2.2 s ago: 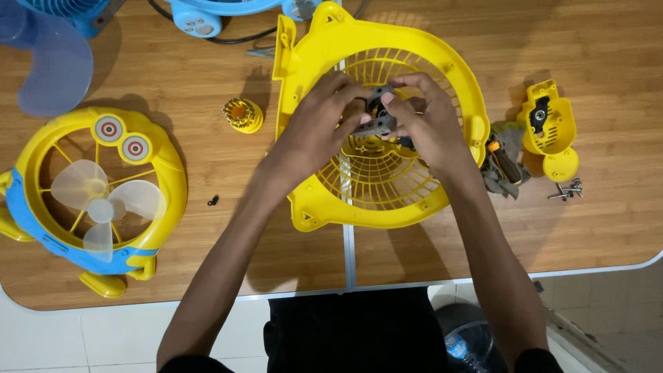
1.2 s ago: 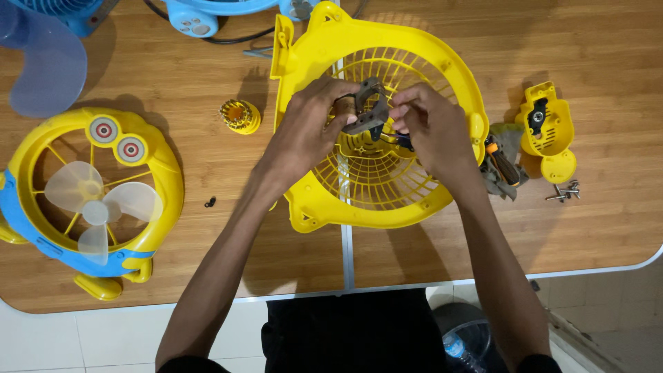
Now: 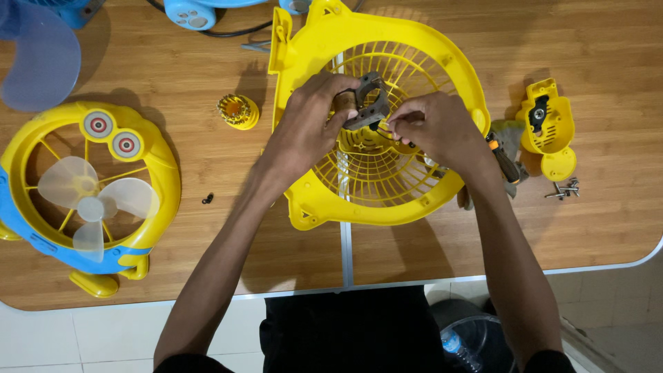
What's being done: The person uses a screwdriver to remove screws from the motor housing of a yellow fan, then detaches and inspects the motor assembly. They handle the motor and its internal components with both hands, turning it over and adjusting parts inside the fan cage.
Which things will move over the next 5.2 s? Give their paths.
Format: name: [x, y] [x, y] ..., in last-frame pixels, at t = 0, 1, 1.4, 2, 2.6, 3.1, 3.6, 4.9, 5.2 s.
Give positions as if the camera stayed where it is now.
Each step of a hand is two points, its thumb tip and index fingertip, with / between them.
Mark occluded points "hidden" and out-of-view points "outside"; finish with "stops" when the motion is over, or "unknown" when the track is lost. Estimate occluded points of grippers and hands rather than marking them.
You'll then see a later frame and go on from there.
metal fan motor with coil: [362, 103] [363, 105] [364, 106] [364, 105] [369, 103] [375, 104] hidden hidden hidden
left hand: [351, 115]/[357, 85] [350, 116]/[358, 89] [350, 118]/[358, 91] [349, 117]/[358, 92] [354, 105]/[355, 85] [362, 112]/[363, 92] [390, 129]/[395, 126] [389, 131]/[392, 123] [396, 132]/[389, 123]
right hand: [396, 128]/[392, 123] [393, 126]/[389, 121] [397, 118]/[393, 113] [398, 120]/[397, 116] [404, 136]/[402, 121] [407, 132]/[406, 120] [403, 134]/[413, 104] [409, 128]/[406, 123] [403, 130]/[404, 123]

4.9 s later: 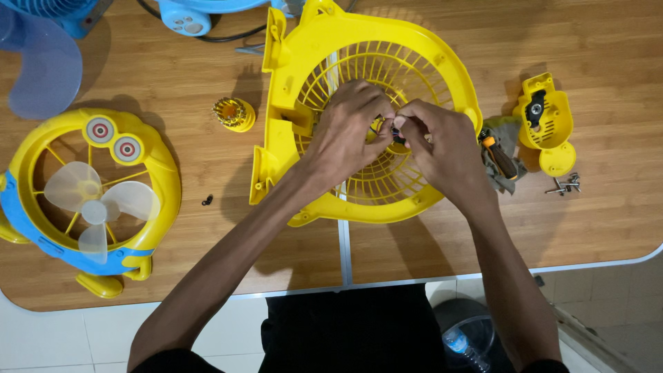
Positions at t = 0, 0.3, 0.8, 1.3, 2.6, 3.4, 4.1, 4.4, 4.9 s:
metal fan motor with coil: hidden hidden hidden [354, 89] hidden hidden [371, 98] [360, 97] [360, 100]
left hand: [384, 128]/[386, 119] [391, 129]/[383, 119] [385, 127]/[385, 120] [388, 133]/[387, 121] [385, 127]/[387, 117] [388, 127]/[389, 122] [369, 102]/[365, 85] [355, 100]/[338, 90] [346, 115]/[341, 96]
right hand: [402, 124]/[400, 119] [396, 126]/[398, 119] [398, 131]/[397, 122] [402, 126]/[397, 138] [400, 122]/[402, 111] [403, 122]/[404, 119] [446, 118]/[447, 108] [452, 125]/[457, 113] [375, 118]/[389, 100]

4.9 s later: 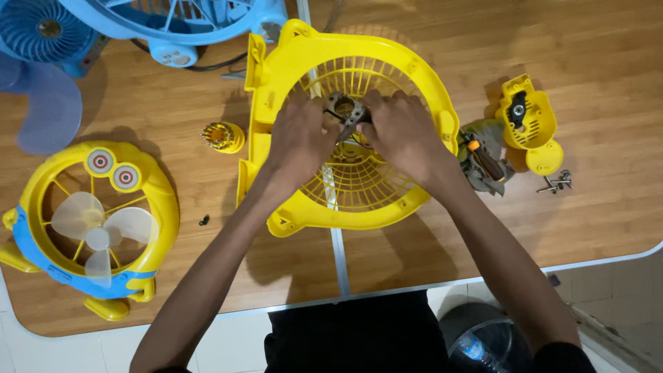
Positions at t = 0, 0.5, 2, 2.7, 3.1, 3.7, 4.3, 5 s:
metal fan motor with coil: [345, 112] [347, 114] [355, 118] [356, 118] [357, 117] [359, 125] [364, 115] [356, 133]
left hand: [332, 127]/[327, 110] [333, 130]/[329, 110] [328, 138]/[340, 102] [339, 139]/[344, 104] [339, 138]/[344, 103] [334, 142]/[345, 105] [350, 141]/[349, 93] [337, 156]/[347, 117]
right hand: [361, 128]/[373, 111] [381, 123]/[380, 99] [377, 126]/[374, 110] [373, 123]/[378, 105] [375, 122]/[379, 103] [389, 114]/[379, 119] [375, 112]/[372, 112] [363, 134]/[369, 114]

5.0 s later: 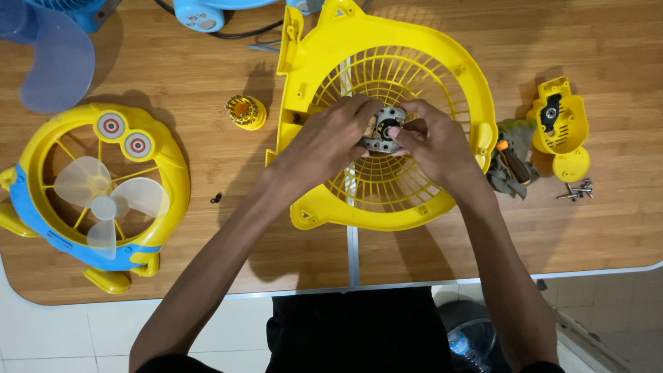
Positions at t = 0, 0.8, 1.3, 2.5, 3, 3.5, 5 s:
metal fan motor with coil: [383, 130] [404, 112] [404, 112] [387, 127] [381, 130] [379, 130] [381, 121]
left hand: [361, 152]/[377, 113] [337, 138]/[356, 128] [343, 135]/[352, 130] [361, 147]/[381, 93] [331, 151]/[359, 109] [351, 147]/[361, 114] [341, 136]/[363, 99]
right hand: [391, 131]/[397, 109] [426, 111]/[420, 100] [426, 110]/[424, 99] [403, 125]/[404, 103] [394, 130]/[395, 111] [392, 132]/[396, 110] [400, 144]/[408, 118]

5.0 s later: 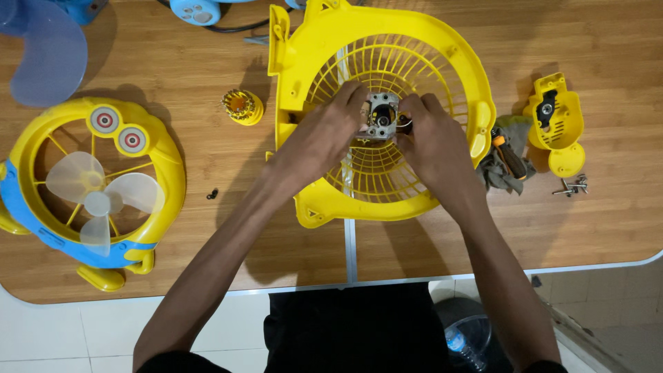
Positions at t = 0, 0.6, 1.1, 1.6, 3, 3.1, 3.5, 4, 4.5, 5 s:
metal fan motor with coil: [378, 116] [379, 118] [377, 113] [379, 108] [385, 104] [385, 106] [384, 110] [383, 107] [400, 98] [405, 97]
left hand: [338, 131]/[360, 94] [337, 136]/[362, 100] [353, 123]/[360, 93] [362, 124]/[367, 89] [372, 124]/[372, 82] [369, 128]/[371, 86] [372, 131]/[371, 95] [362, 132]/[367, 83] [338, 133]/[359, 118] [344, 125]/[366, 108]
right hand: [397, 139]/[405, 112] [401, 128]/[398, 116] [398, 129]/[400, 113] [409, 115]/[407, 108] [399, 122]/[408, 106] [394, 124]/[404, 105] [399, 129]/[400, 107] [402, 119]/[396, 103] [425, 107]/[410, 103] [434, 105]/[420, 101]

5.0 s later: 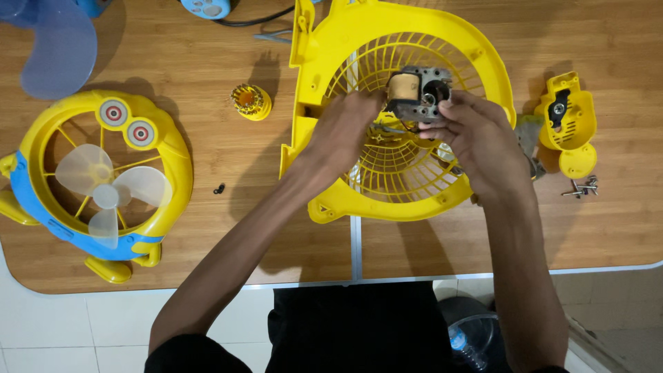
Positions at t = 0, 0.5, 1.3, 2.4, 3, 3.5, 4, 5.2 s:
metal fan motor with coil: [420, 94] [413, 101] [410, 104] [408, 121] [421, 116] stops
left hand: [354, 122]/[377, 105] [338, 121]/[352, 115] [322, 103]/[332, 67] [323, 110]/[294, 63] [330, 103]/[321, 90] [326, 105]/[317, 95] [327, 108]/[318, 98] [407, 148]/[405, 108]
right hand: [448, 103]/[433, 99] [439, 109]/[426, 108] [434, 110]/[421, 109] [432, 129]/[443, 96] [353, 119]/[353, 113] [350, 116]/[346, 106] [344, 115]/[344, 108] [433, 102]/[437, 91]

